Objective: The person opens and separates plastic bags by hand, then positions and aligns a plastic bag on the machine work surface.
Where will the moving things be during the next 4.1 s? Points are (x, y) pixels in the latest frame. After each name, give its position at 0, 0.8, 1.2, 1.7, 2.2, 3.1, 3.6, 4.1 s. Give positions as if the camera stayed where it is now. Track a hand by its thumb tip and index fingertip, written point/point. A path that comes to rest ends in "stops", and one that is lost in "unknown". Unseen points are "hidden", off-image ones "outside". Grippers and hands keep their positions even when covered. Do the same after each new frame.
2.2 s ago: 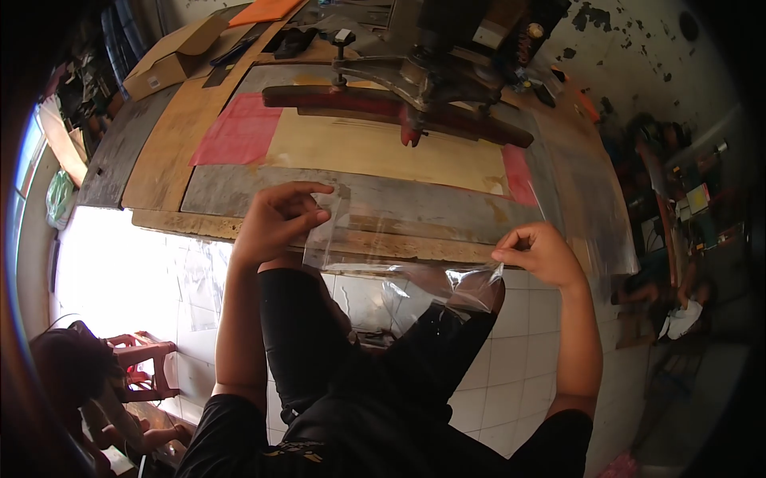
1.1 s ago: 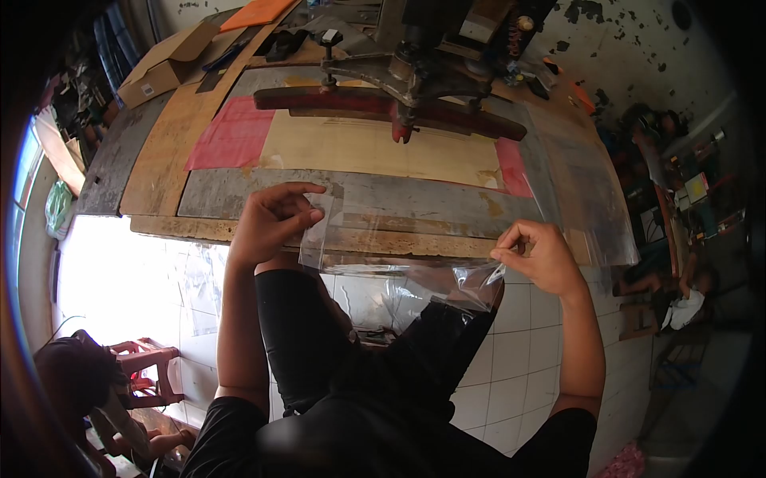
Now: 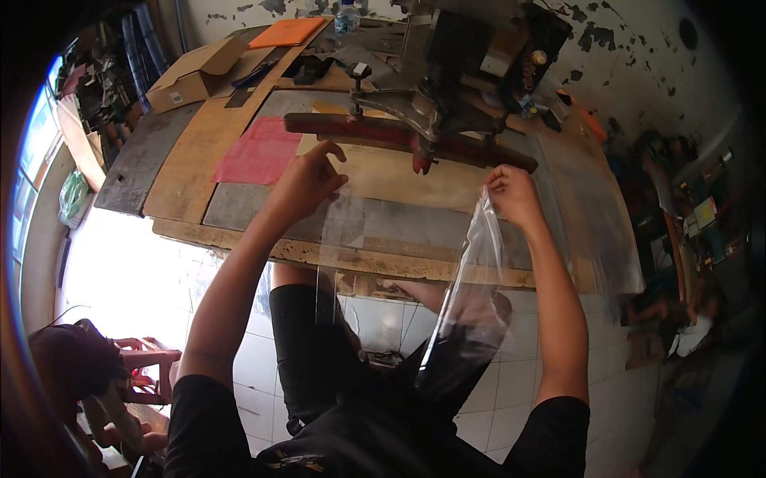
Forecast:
clear plastic bag: (409, 272) (411, 250) (410, 252) (407, 243) (412, 224) (418, 221) (420, 223) (421, 228)
left hand: (342, 178)/(340, 163) (351, 195)/(353, 177) (355, 209)/(358, 175) (356, 204)/(354, 174) (352, 197)/(356, 165) (356, 193)/(358, 167) (358, 189)/(361, 165) (360, 188)/(360, 164)
right hand: (486, 191)/(487, 186) (490, 191)/(482, 182) (478, 215)/(478, 192) (481, 211)/(479, 183) (484, 201)/(479, 178) stops

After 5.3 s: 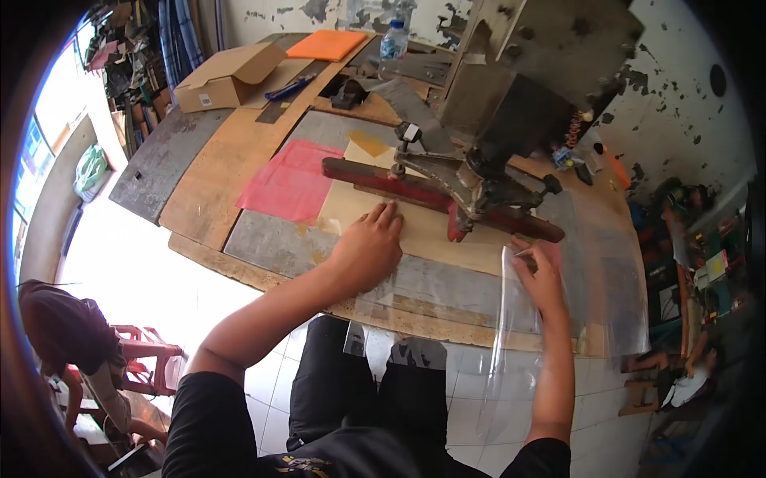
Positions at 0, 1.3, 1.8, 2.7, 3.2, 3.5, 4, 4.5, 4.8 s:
left hand: (393, 244)/(393, 218) (360, 269)/(357, 253) (357, 267)/(355, 254) (356, 267)/(354, 257) stops
right hand: (517, 260)/(521, 255) (564, 302)/(559, 300) stops

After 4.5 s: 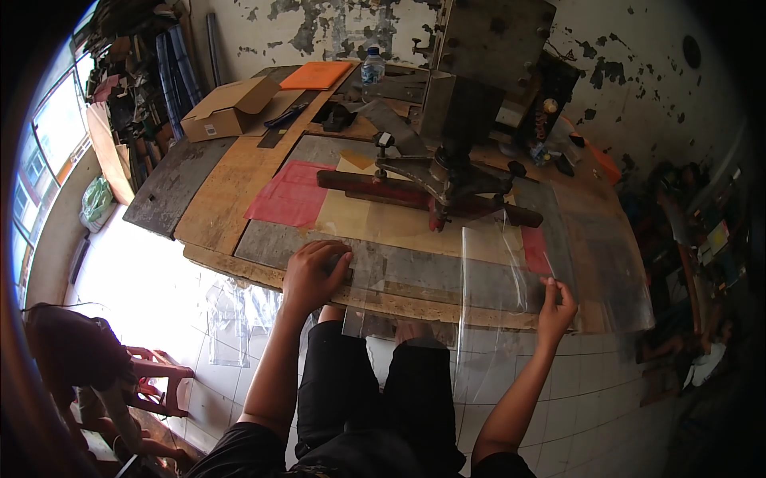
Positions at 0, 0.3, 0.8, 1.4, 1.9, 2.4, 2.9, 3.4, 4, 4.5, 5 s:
clear plastic bag: (436, 281) (435, 281) (435, 282) (434, 283) (433, 282) (429, 278) (425, 296) (429, 318) (418, 304) (413, 302) (411, 313)
left hand: (347, 256)/(345, 251) (347, 256)/(345, 251) (345, 255)/(344, 250) (346, 257)/(343, 251) (345, 258)/(342, 253) (346, 258)/(342, 253) (346, 257)/(343, 252) (345, 251)/(345, 241) (342, 237)/(349, 234) (338, 234)/(352, 236) (342, 240)/(357, 240)
right hand: (552, 279)/(547, 282) (552, 279)/(547, 283) (552, 279)/(547, 283) (551, 278)/(546, 283) (547, 277)/(543, 281) (528, 265)/(525, 262) (519, 293)/(519, 289) (533, 328)/(533, 325) (496, 323)/(503, 309) (486, 327)/(492, 308) (496, 320)/(500, 296)

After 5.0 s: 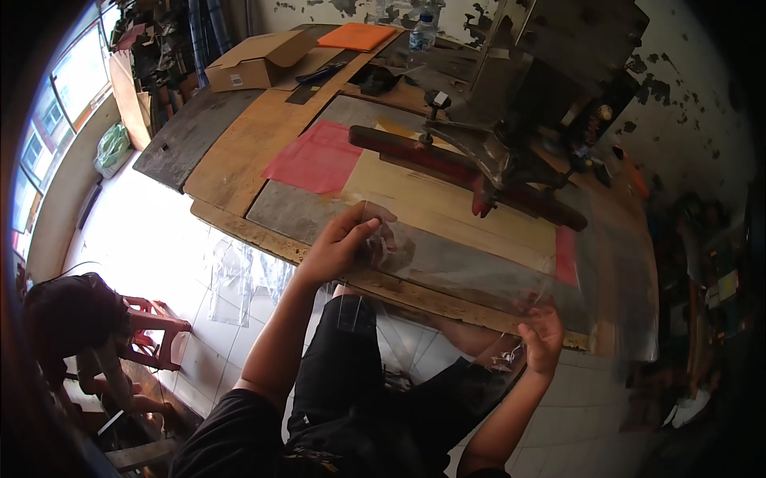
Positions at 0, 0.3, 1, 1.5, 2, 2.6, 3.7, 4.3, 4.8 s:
clear plastic bag: (437, 308) (438, 308) (445, 307) (418, 324) (400, 338) (421, 357) (430, 366) stops
left hand: (373, 217)/(390, 218) (377, 221)/(389, 219) (394, 276)/(392, 255) (434, 365)/(436, 344) (447, 371)/(444, 371) (450, 374)/(454, 368) (462, 363)/(464, 350) (436, 362)/(435, 356) (459, 378)/(459, 368)
right hand: (521, 328)/(530, 303) (522, 326)/(532, 303) (512, 329)/(522, 305) (470, 379)/(485, 354) (459, 390)/(485, 358) (470, 373)/(480, 363) (474, 366)/(483, 350) (477, 361)/(491, 347) (466, 375)/(481, 362)

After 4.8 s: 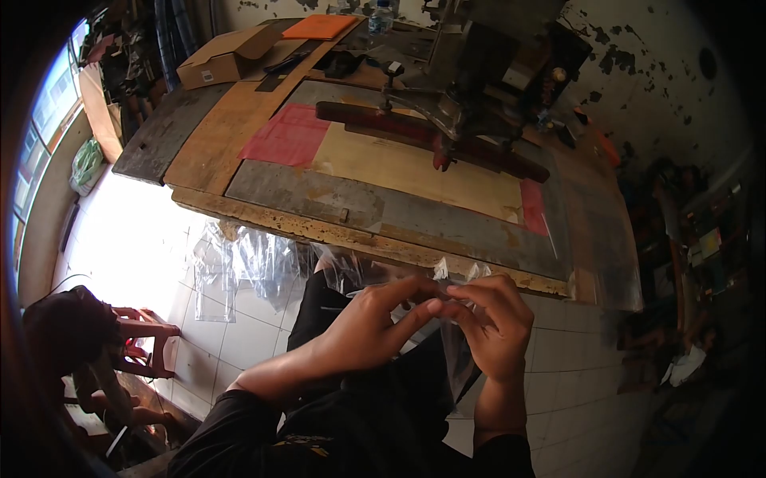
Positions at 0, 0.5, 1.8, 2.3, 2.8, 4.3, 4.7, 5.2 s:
clear plastic bag: (405, 293) (403, 296) (403, 302) (401, 300) (406, 296) (423, 276) (422, 271) (424, 280)
left hand: (435, 307)/(435, 300) (438, 306)/(437, 300) (445, 311)/(442, 297) (440, 303)/(441, 283) (433, 302)/(428, 294) (368, 203)/(368, 189) (366, 201)/(370, 189) (361, 204)/(365, 196)
right hand: (443, 307)/(455, 289) (442, 312)/(457, 291) (442, 321)/(456, 299) (454, 296)/(460, 289) (465, 286)/(470, 284) (517, 228)/(512, 228) (516, 228)/(511, 230) (512, 235)/(508, 237)

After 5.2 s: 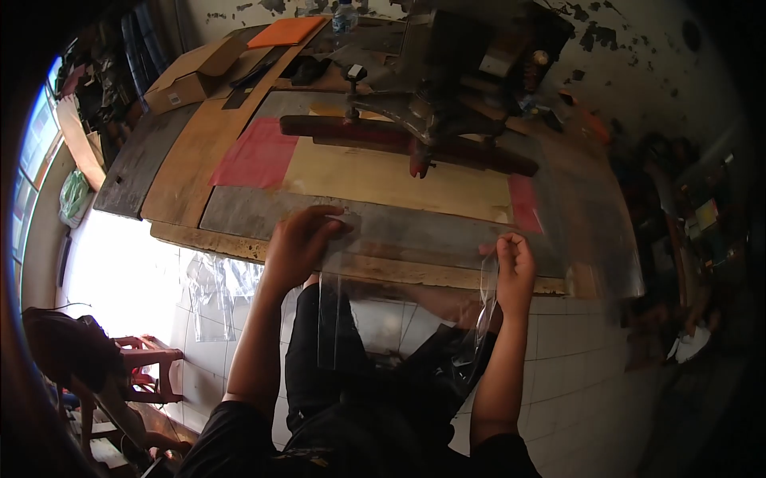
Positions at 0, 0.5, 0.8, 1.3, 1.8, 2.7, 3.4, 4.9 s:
clear plastic bag: (409, 299) (408, 298) (402, 293) (404, 302) (405, 331) (413, 292) (411, 285) (404, 249)
left hand: (334, 226)/(338, 216) (325, 256)/(326, 258) (329, 259)/(326, 260) (317, 258)/(318, 258) (291, 237)/(296, 231) (308, 230)/(322, 223) (294, 229)/(311, 219) (342, 168)/(336, 156)
right hand: (502, 241)/(497, 241) (497, 286)/(496, 280) (488, 291)/(493, 282) (501, 284)/(505, 276) (542, 260)/(535, 255) (556, 255)/(546, 251) (547, 250)/(541, 232) (480, 186)/(482, 183)

